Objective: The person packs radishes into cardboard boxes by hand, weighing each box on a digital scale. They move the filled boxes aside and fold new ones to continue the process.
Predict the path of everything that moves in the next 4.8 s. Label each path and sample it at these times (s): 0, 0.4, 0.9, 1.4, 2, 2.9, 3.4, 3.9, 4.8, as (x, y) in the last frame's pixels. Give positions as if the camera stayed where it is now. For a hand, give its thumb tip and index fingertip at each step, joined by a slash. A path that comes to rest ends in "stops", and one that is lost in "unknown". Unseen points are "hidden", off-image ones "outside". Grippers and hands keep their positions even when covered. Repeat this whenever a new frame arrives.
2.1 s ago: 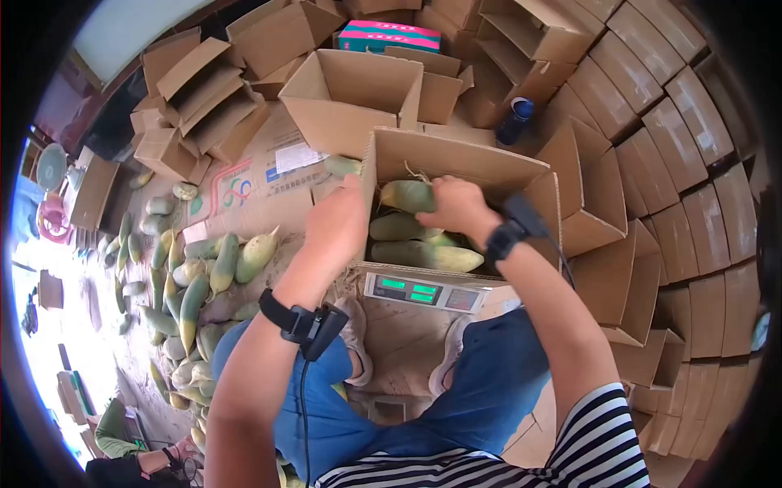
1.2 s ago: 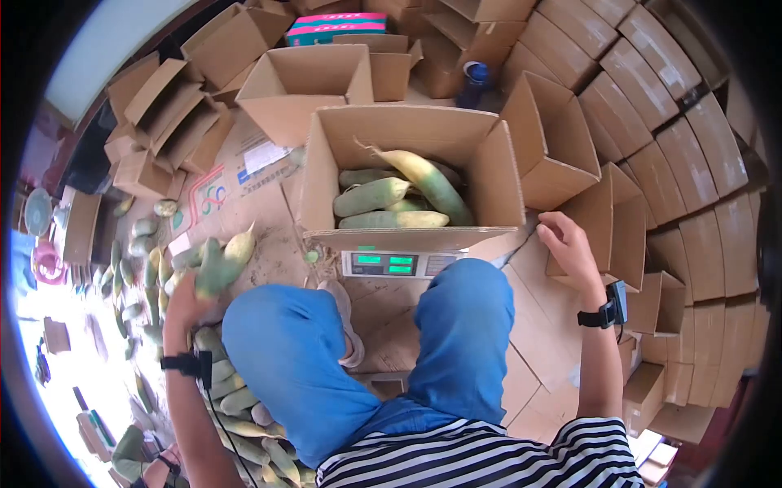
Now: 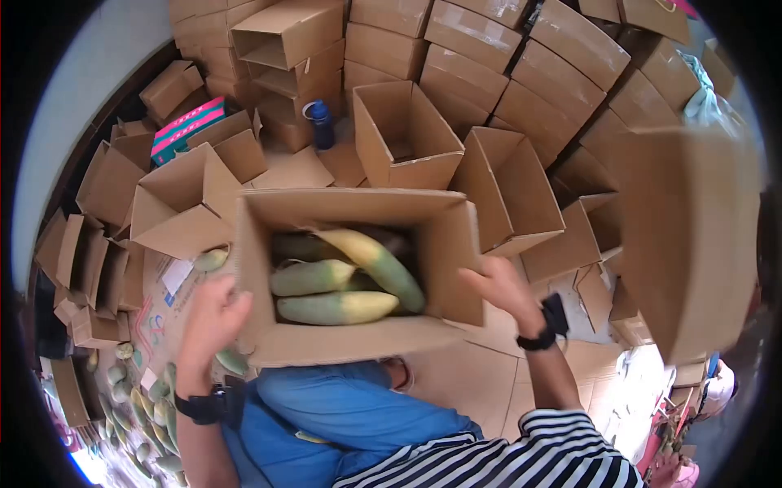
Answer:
open cardboard box: (357, 274) (520, 351) (510, 378) (510, 378) (510, 378) (510, 378) (510, 378) (510, 378) (506, 389)
open cardboard box: (687, 238) (687, 238) (687, 238) (425, 269) (302, 281) (232, 275) (246, 274) (254, 271) (282, 254)
left hand: (236, 296)/(231, 296) (460, 348)/(455, 348) (417, 372)/(406, 354) (255, 345)/(243, 331) (199, 298)/(191, 286) (164, 299)/(159, 290) (143, 299)/(144, 288) (150, 291)/(151, 282) (197, 291)/(193, 275)
right hand: (463, 272)/(474, 279) (582, 372)/(584, 378) (588, 289)/(590, 276) (505, 222)/(522, 197) (349, 207)/(349, 200) (301, 282)/(301, 275) (298, 293)/(300, 283) (269, 312)/(262, 298) (541, 351)/(546, 346)

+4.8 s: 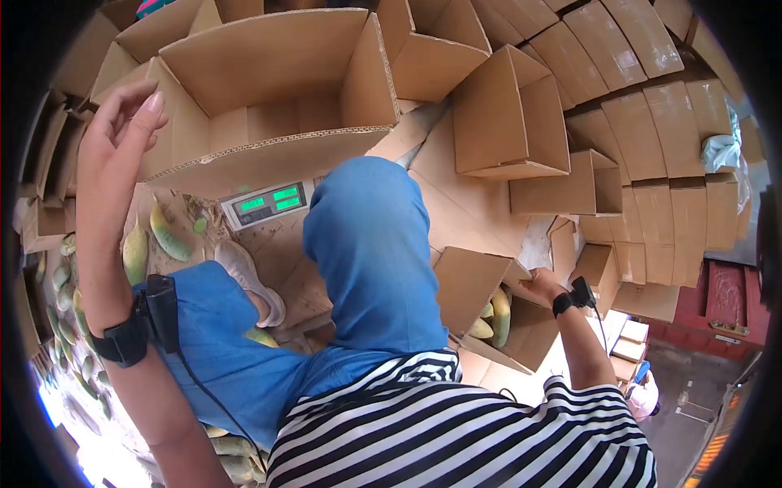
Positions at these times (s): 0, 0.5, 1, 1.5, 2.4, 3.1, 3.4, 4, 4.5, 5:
open cardboard box: (491, 311) (500, 322) (497, 336) (497, 336) (497, 336) hidden hidden hidden hidden hidden
purple radish: hidden hidden hidden hidden (188, 349) (162, 87) hidden hidden hidden hidden
right hand: (519, 283)/(523, 279) (535, 313)/(539, 311) (547, 325)/(551, 320) (421, 143)/(395, 111) (231, 214)/(201, 201) (191, 140)/(197, 51) (318, 144)/(311, 121) (248, 132)/(238, 117) (195, 186)/(175, 160) (230, 159)/(219, 136)

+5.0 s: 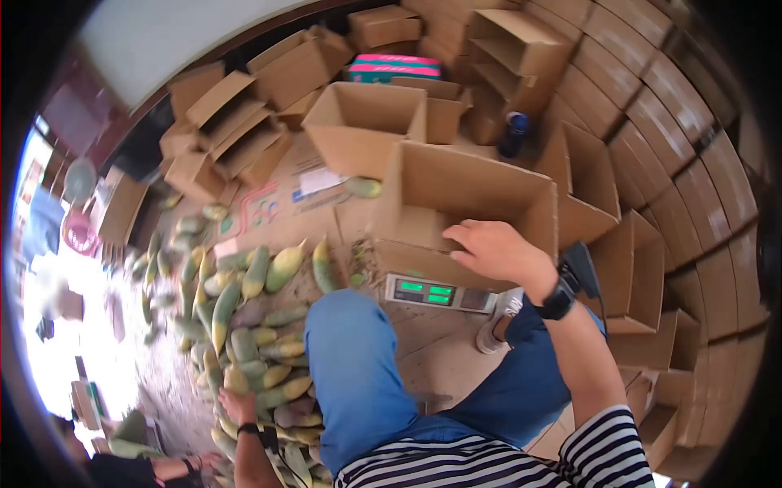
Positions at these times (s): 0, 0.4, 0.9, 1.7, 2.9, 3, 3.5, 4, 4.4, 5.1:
plump pale green radish: (236, 382) (249, 322) (466, 227) (457, 241) stops
green and yellow radish: hidden hidden hidden hidden (345, 373) (341, 372) (312, 353) (340, 247) (498, 206) (440, 222)
left hand: (250, 394)/(221, 388) (268, 343)/(228, 318) (431, 259)/(469, 192) (386, 324)/(373, 293) (331, 354)/(329, 359) (328, 355)/(330, 362) (293, 350)/(292, 356) (193, 278)/(223, 246) (398, 334)/(380, 296) (391, 329)/(373, 293)
right hand: (458, 255)/(453, 237) (456, 229)/(454, 208) (469, 239)/(446, 189) (474, 247)/(467, 223) (460, 237)/(451, 220) (465, 233)/(457, 215) (464, 235)/(459, 217) (445, 265)/(456, 183) (540, 231)/(542, 194) (483, 220)/(482, 206)

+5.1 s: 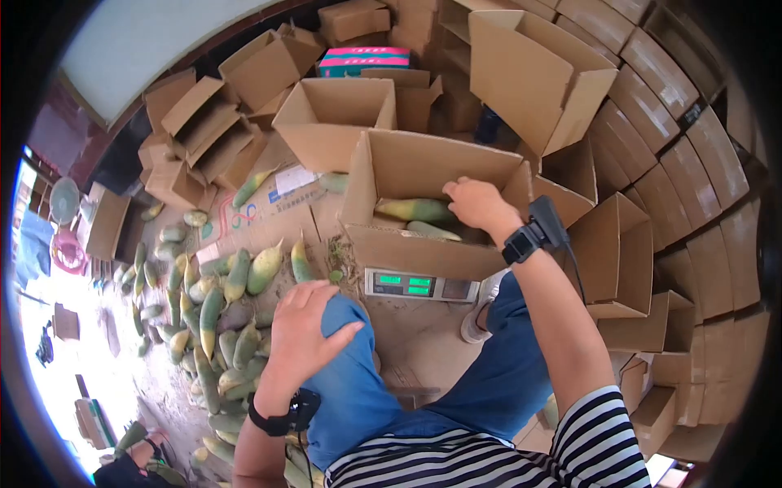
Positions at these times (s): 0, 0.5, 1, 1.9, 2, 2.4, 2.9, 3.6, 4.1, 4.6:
green radish with long root: (255, 391) (255, 391) (263, 392) (250, 296) (264, 278) (419, 176) (413, 212) (405, 210) stops
green and yellow radish: (240, 374) (240, 374) (240, 374) (240, 374) (240, 374) (240, 374) (240, 374) (243, 373) (257, 378) (223, 288)
left hand: (355, 327)/(334, 292) (262, 363)/(250, 356) (266, 388)/(251, 379) (232, 343)/(243, 330) (237, 337)/(243, 308) (304, 326)/(289, 294) (302, 364)/(295, 359) (246, 377)/(242, 368) (262, 386)/(248, 370) (233, 310)/(195, 277)
right hand: (453, 209)/(452, 195) (413, 228)/(405, 213) (335, 331)/(316, 302) (318, 325)/(310, 288) (314, 304)/(309, 253) (411, 199)/(429, 161) (438, 210)/(447, 196) (401, 228)/(400, 208) (397, 236)/(397, 218) (330, 282)/(299, 230)

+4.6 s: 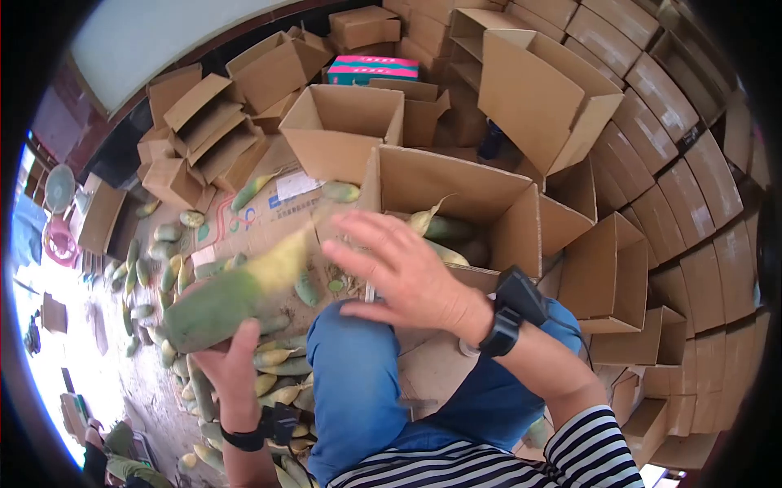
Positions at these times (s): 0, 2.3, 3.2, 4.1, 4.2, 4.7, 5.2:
green and yellow radish: (235, 296) (421, 244) stops
green and yellow radish: hidden (227, 429) (347, 279) (455, 233) stops
left hand: (249, 322)/(205, 284) (239, 425)/(238, 422) (325, 334)/(335, 297) (353, 363)/(325, 313) (286, 341)/(287, 316) (292, 401)/(281, 395) (278, 368)/(271, 355)
right hand: (355, 295)/(331, 241) (422, 268)/(427, 261) (400, 266)/(383, 237) (456, 248)/(453, 232) (458, 256)/(454, 240) (361, 324)/(344, 296) (334, 351)/(310, 319)

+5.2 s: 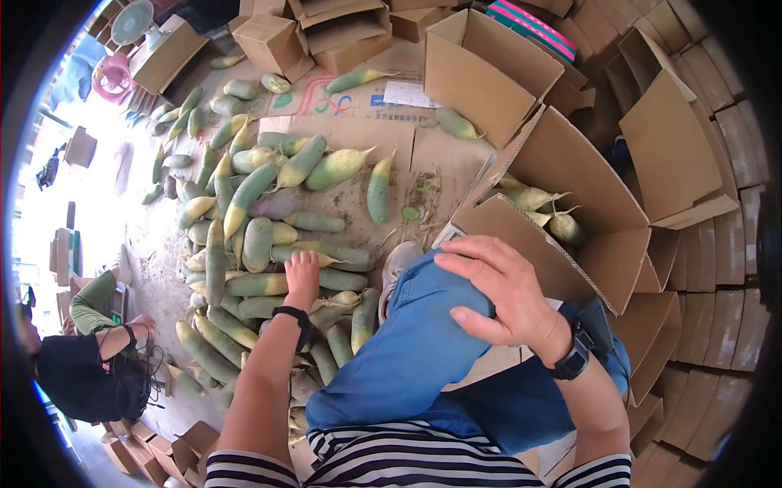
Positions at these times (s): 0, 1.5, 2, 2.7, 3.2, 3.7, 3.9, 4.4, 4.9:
green and yellow radish: (303, 255) (553, 180) (565, 239) (565, 239) (565, 239) (565, 239) (565, 239) (565, 239) hidden
green radish with long root: (259, 284) (259, 284) (259, 284) (259, 284) (259, 284) (266, 285) (293, 276) (544, 281) (634, 227)
left hand: (312, 274)/(310, 258) (475, 304)/(467, 245) (455, 319)/(452, 269) (350, 321)/(337, 307) (310, 320)/(306, 302) (303, 310)/(301, 287) (310, 293)/(296, 264) (520, 314)/(563, 275) (507, 343)/(545, 296)
right hand: (456, 310)/(447, 260) (594, 236)/(610, 210) (623, 232)/(634, 208) (600, 247)/(604, 224) (562, 244)/(565, 219) (559, 247)/(568, 229) (548, 247)/(556, 227) (607, 246)/(543, 255) (623, 233)/(619, 199)

